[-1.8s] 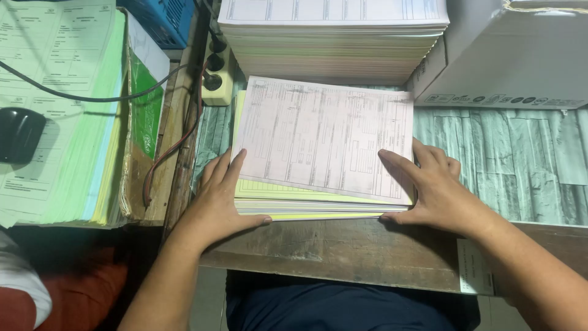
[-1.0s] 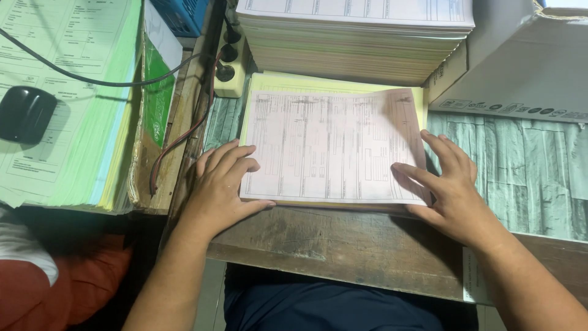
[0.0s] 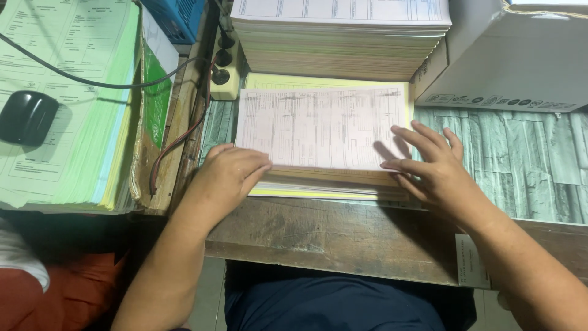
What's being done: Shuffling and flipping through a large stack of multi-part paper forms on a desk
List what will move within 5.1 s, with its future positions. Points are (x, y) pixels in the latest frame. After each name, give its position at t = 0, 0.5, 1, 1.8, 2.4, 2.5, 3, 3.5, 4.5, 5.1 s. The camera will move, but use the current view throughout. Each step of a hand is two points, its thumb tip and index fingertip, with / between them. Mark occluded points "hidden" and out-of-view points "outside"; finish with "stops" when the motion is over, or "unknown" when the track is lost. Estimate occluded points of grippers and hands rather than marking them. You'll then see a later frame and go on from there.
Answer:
bunch of pink and yellow forms: (323, 129) (326, 96) (334, 100) (330, 120) (329, 118) (328, 117) (328, 116) (328, 119) (327, 119) (325, 115)
left hand: (266, 169)/(271, 168) (344, 190)/(350, 170) (338, 170)/(343, 160) (344, 155)/(342, 148) (352, 169)/(356, 167) (358, 181)/(358, 180) (352, 169)/(355, 158) (355, 169)/(356, 164) (349, 170)/(346, 169) (357, 174)/(362, 168)
right hand: (394, 177)/(387, 171) (423, 136)/(415, 110) (429, 138)/(410, 144) (422, 139)/(417, 111) (399, 145)/(417, 123) (403, 137)/(420, 123) (420, 143)/(398, 143) (402, 144)/(391, 144) (394, 163)/(387, 151) (408, 140)/(399, 127)

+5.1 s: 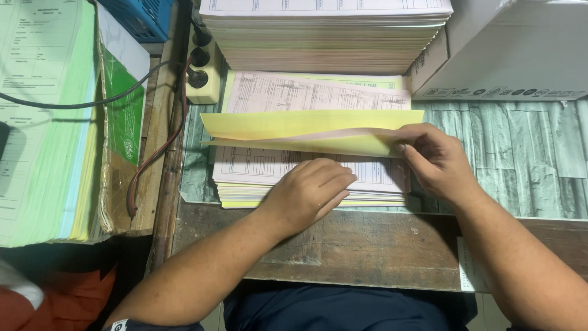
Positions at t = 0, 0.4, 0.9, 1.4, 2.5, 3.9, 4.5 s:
left hand: (350, 189)/(354, 181) (341, 179)/(348, 173) (343, 183)/(339, 175) (344, 178)/(339, 171) (341, 180)/(346, 176) (340, 178)/(338, 177) (351, 187)/(357, 184)
right hand: (404, 144)/(394, 131) (408, 145)/(395, 135) (395, 165)/(384, 148) (388, 167)/(381, 147) (402, 146)/(386, 138) (407, 145)/(388, 139) (398, 150)/(389, 134)

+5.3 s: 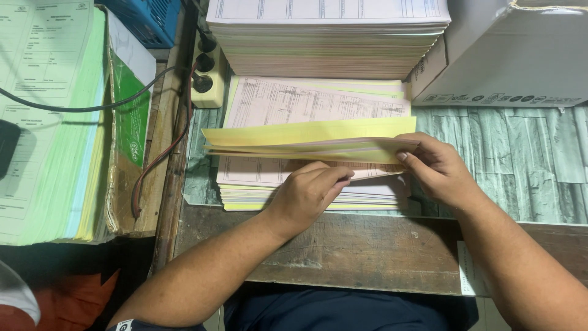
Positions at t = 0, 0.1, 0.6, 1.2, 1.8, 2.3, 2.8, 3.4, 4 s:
left hand: (348, 181)/(352, 174) (346, 181)/(348, 174) (347, 183)/(345, 176) (348, 191)/(351, 178) (342, 181)/(344, 171) (345, 186)/(346, 179) (343, 182)/(342, 179) (345, 180)/(339, 177) (352, 189)/(353, 186)
right hand: (402, 151)/(388, 139) (403, 152)/(387, 141) (399, 162)/(382, 149) (399, 153)/(391, 139) (405, 154)/(389, 144) (397, 160)/(384, 149) (402, 152)/(387, 140) (395, 161)/(383, 148) (397, 155)/(388, 139)

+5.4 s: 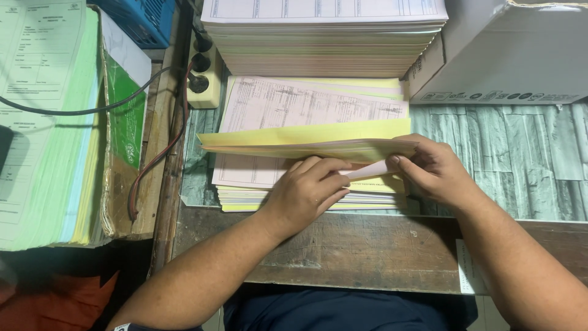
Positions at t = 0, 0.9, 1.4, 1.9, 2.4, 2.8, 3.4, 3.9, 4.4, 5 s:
right hand: (396, 156)/(383, 144) (394, 172)/(379, 147) (394, 177)/(377, 148) (392, 167)/(375, 153) (402, 155)/(385, 140) (410, 152)/(394, 136) (393, 174)/(380, 154) (393, 156)/(381, 145) (396, 160)/(383, 150) (397, 170)/(381, 154)

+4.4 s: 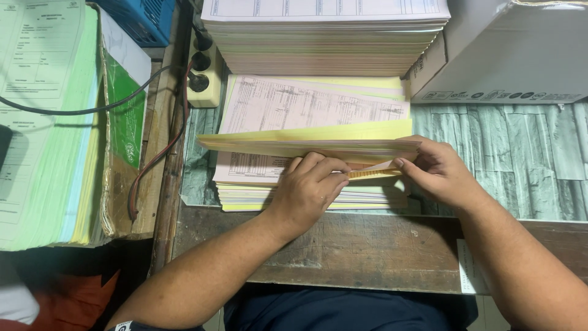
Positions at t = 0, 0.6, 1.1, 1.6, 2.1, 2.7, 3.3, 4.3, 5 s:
left hand: (345, 179)/(341, 181) (344, 181)/(340, 182) (345, 182)/(341, 183) (344, 180)/(350, 178) (341, 180)/(353, 175) (345, 179)/(345, 171) (342, 184)/(346, 179) (344, 182)/(341, 183) (342, 179)/(341, 177)
right hand: (397, 160)/(384, 150) (398, 169)/(382, 154) (395, 175)/(378, 150) (397, 162)/(383, 146) (398, 156)/(381, 140) (399, 166)/(384, 153) (399, 169)/(384, 155) (395, 173)/(383, 147) (397, 158)/(383, 143)

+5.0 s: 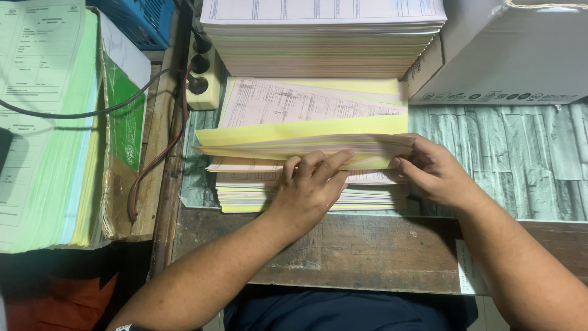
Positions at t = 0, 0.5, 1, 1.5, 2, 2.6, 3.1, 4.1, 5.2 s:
bunch of pink and yellow forms: (309, 131) (308, 133) (308, 134) (308, 133) (308, 136) (315, 116) (328, 153) (332, 157) (369, 233)
left hand: (340, 180)/(340, 178) (343, 181)/(337, 184) (344, 181)/(337, 183) (342, 182)/(338, 185) (344, 182)/(337, 185) (347, 196)/(324, 198) (196, 106)/(265, 104) (251, 176)/(267, 154) (247, 234)/(230, 219)
right hand: (395, 159)/(381, 144) (396, 166)/(381, 149) (394, 170)/(381, 152) (397, 165)/(381, 151) (396, 179)/(382, 155) (405, 145)/(408, 124) (434, 190)/(417, 192) (408, 161)/(411, 130) (461, 232)/(500, 215)

